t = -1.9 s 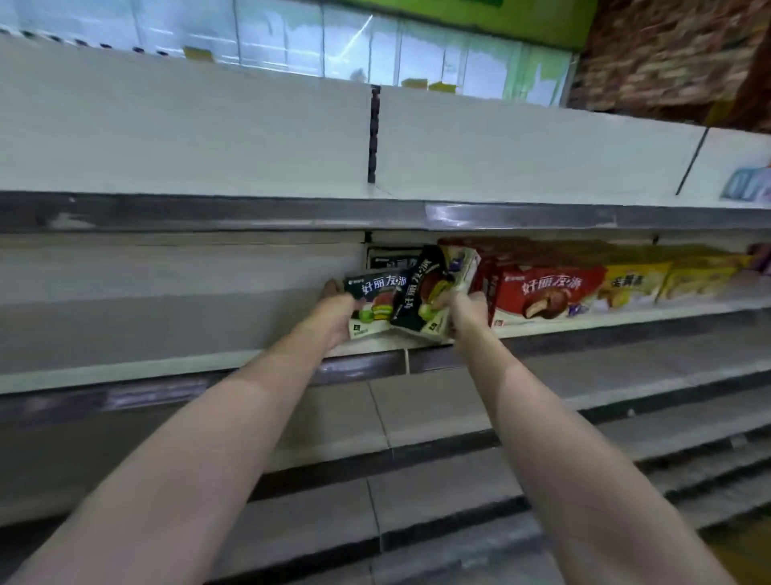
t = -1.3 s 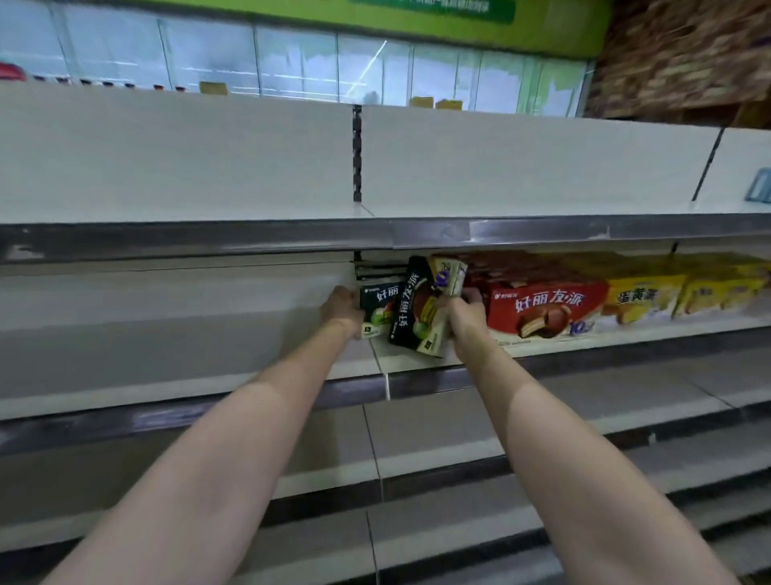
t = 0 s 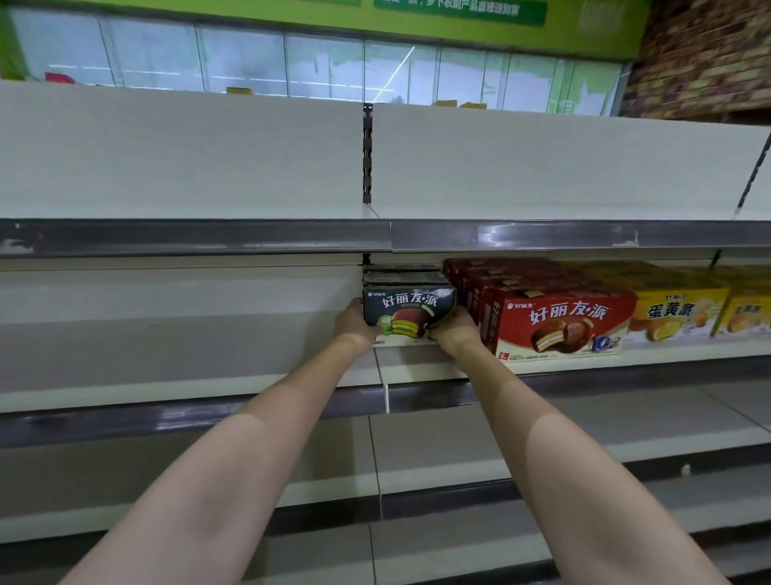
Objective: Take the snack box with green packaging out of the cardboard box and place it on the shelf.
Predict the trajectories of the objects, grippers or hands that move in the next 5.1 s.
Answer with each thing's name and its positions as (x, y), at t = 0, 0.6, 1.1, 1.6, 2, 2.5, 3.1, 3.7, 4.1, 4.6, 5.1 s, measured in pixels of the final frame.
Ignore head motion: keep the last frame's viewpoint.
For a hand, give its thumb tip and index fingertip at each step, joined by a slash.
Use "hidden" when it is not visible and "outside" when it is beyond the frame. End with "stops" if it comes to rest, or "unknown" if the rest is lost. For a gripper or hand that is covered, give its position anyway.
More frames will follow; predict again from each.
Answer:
left hand: (380, 329)/(367, 305) (372, 322)/(365, 304) (348, 327)/(342, 330) outside unknown
right hand: (425, 330)/(436, 315) (428, 321)/(452, 305) (416, 328)/(421, 319) outside outside unknown

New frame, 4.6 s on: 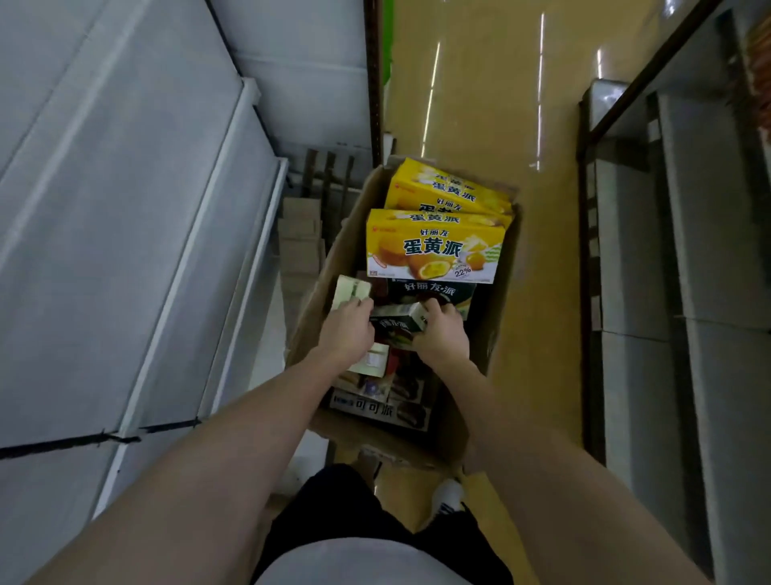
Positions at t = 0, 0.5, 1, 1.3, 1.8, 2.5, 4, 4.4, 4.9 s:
large green Choco Pie box: (398, 322) (420, 325) (398, 335) (394, 336) (403, 348) outside hidden hidden hidden
large green Choco Pie box: (434, 297) (434, 297) (428, 302) (418, 304) (431, 315) outside hidden hidden hidden
small green Choco Pie box: (351, 297) (340, 322) stops
left hand: (367, 320)/(369, 308) (392, 334)/(398, 317) (392, 341)/(385, 321) (390, 337)/(385, 320) (396, 347)/(399, 328) outside unknown
right hand: (422, 335)/(426, 311) (449, 341)/(452, 313) (445, 330)/(480, 311) (442, 308)/(471, 295) (444, 339)/(461, 322) outside unknown

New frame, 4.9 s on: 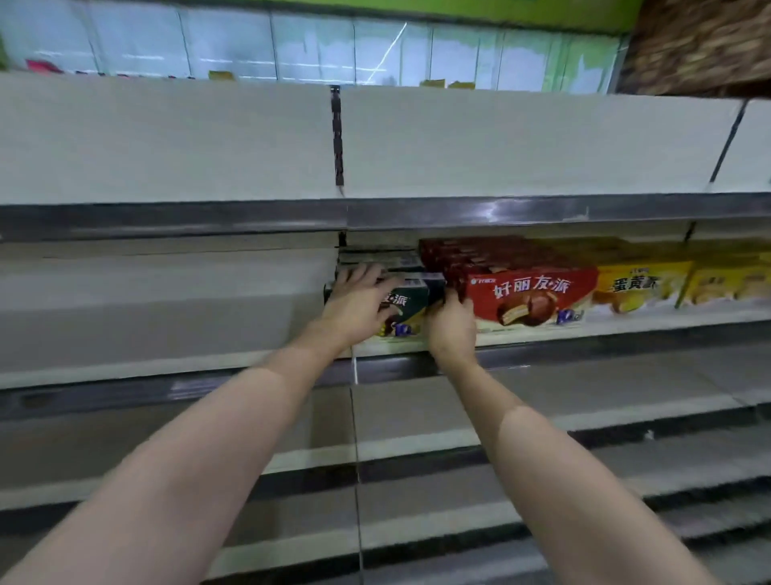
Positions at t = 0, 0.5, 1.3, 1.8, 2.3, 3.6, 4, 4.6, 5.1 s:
large green Choco Pie box: (378, 309) (387, 305) (395, 300) (389, 309) (365, 325) stops
large green Choco Pie box: (432, 291) (386, 273) (389, 270) (392, 273) (392, 273) hidden hidden hidden hidden
left hand: (396, 306)/(400, 272) (381, 319)/(380, 268) (385, 309)/(382, 267) (347, 303)/(360, 267) (221, 352)/(234, 346) unknown
right hand: (441, 313)/(446, 295) (401, 308)/(423, 286) (412, 296)/(434, 283) (403, 305)/(442, 297) (276, 351)/(287, 343) unknown

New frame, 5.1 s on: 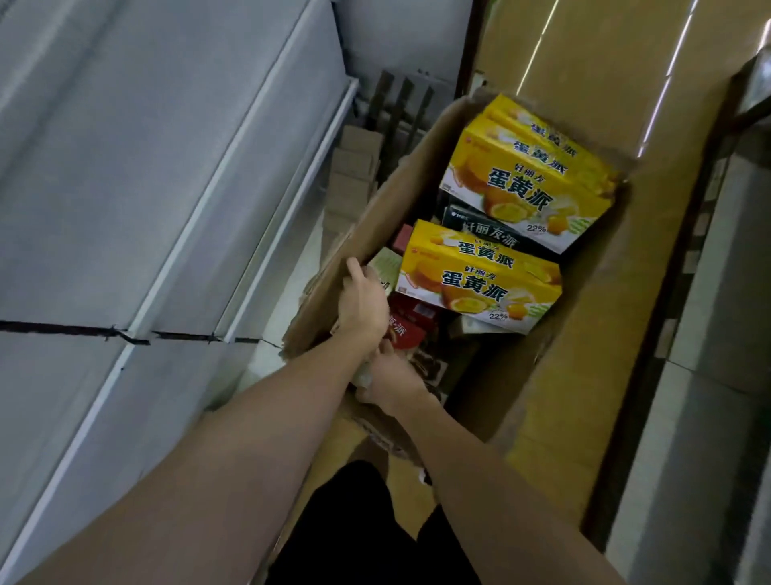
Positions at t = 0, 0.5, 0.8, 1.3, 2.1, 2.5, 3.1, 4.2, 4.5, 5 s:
small green Choco Pie box: (383, 270) (374, 281) (362, 285) (372, 270) outside hidden hidden hidden hidden hidden
small green Choco Pie box: (364, 375) (355, 381) (367, 377) (391, 368) outside hidden hidden hidden hidden hidden
left hand: (375, 298)/(363, 273) (378, 308)/(353, 281) (368, 316)/(340, 290) (390, 298)/(338, 271) outside unknown
right hand: (363, 393)/(367, 337) (364, 384)/(355, 344) (356, 372)/(354, 338) (406, 392)/(409, 326) outside unknown

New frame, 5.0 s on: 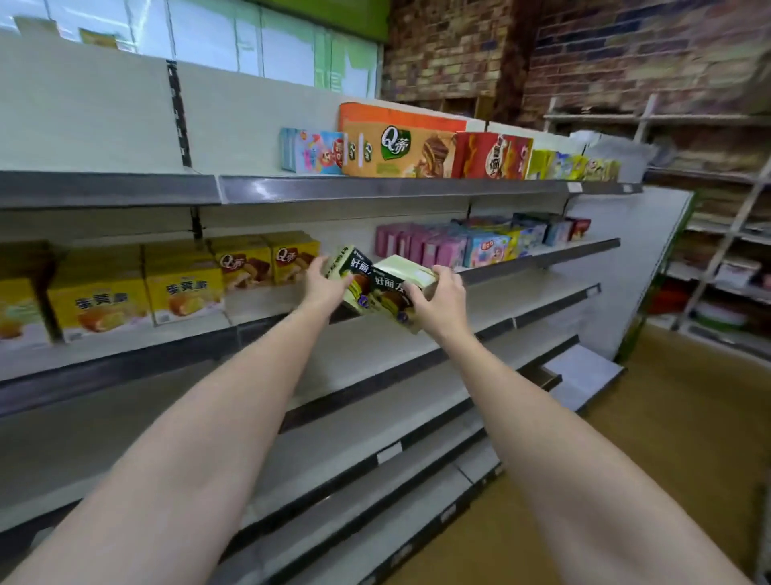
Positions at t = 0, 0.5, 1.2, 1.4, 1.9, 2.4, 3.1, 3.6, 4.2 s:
small green Choco Pie box: (351, 275) (341, 257) (329, 255) (329, 252) (337, 239) (334, 235) (327, 235) stops
small green Choco Pie box: (400, 291) (406, 247) (387, 263) (382, 262) (362, 261) (353, 254) (343, 255) stops
left hand: (352, 276)/(332, 261) (340, 251)/(313, 261) (344, 260)/(324, 268) (331, 262)/(324, 270) (339, 235)/(336, 258) (340, 231)/(322, 236) (335, 257)/(324, 253) (336, 260)/(326, 263) outside
right hand: (407, 282)/(430, 272) (418, 236)/(431, 237) (396, 250)/(402, 241) (389, 251)/(404, 243) (375, 253)/(380, 242) (364, 253)/(359, 242) (357, 251)/(358, 241) (356, 253)/(359, 256) (43, 390)/(58, 386)

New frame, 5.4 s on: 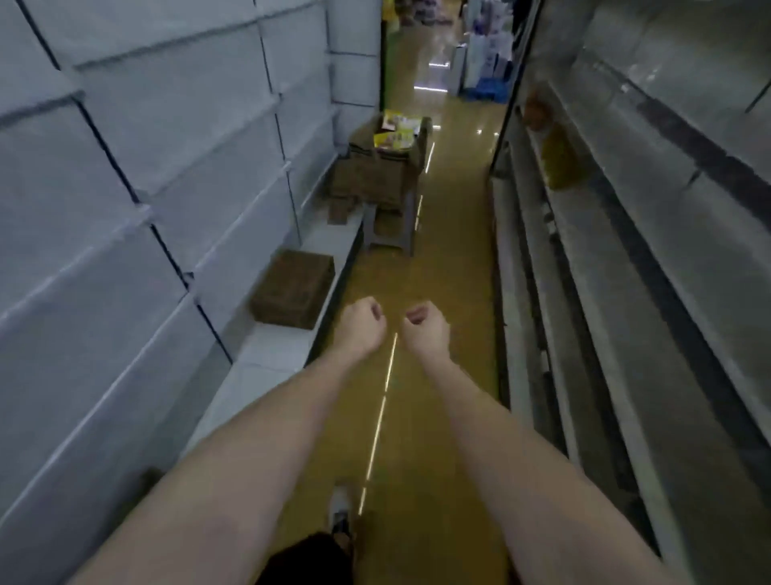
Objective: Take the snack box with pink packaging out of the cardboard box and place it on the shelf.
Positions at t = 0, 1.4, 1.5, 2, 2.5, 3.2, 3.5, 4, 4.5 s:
pair of yellow custard pie boxes: (393, 140) (393, 140) (393, 140) (397, 139) (399, 141) (480, 99) (535, 96) (595, 88) (619, 90)
left hand: (378, 317)/(381, 319) (399, 118)/(398, 118) (398, 117)/(396, 116) (392, 128)/(383, 132) (392, 127)/(379, 128) (477, 77)/(463, 77) (532, 75)/(524, 73) (596, 60)/(598, 71) (633, 64)/(641, 75)
right hand: (407, 321)/(407, 316) (416, 118)/(418, 118) (414, 116)/(416, 115) (404, 125)/(411, 125) (410, 122)/(421, 125) (489, 91)/(507, 95) (544, 85)/(561, 92) (602, 80)/(617, 89) (624, 72)/(624, 86)

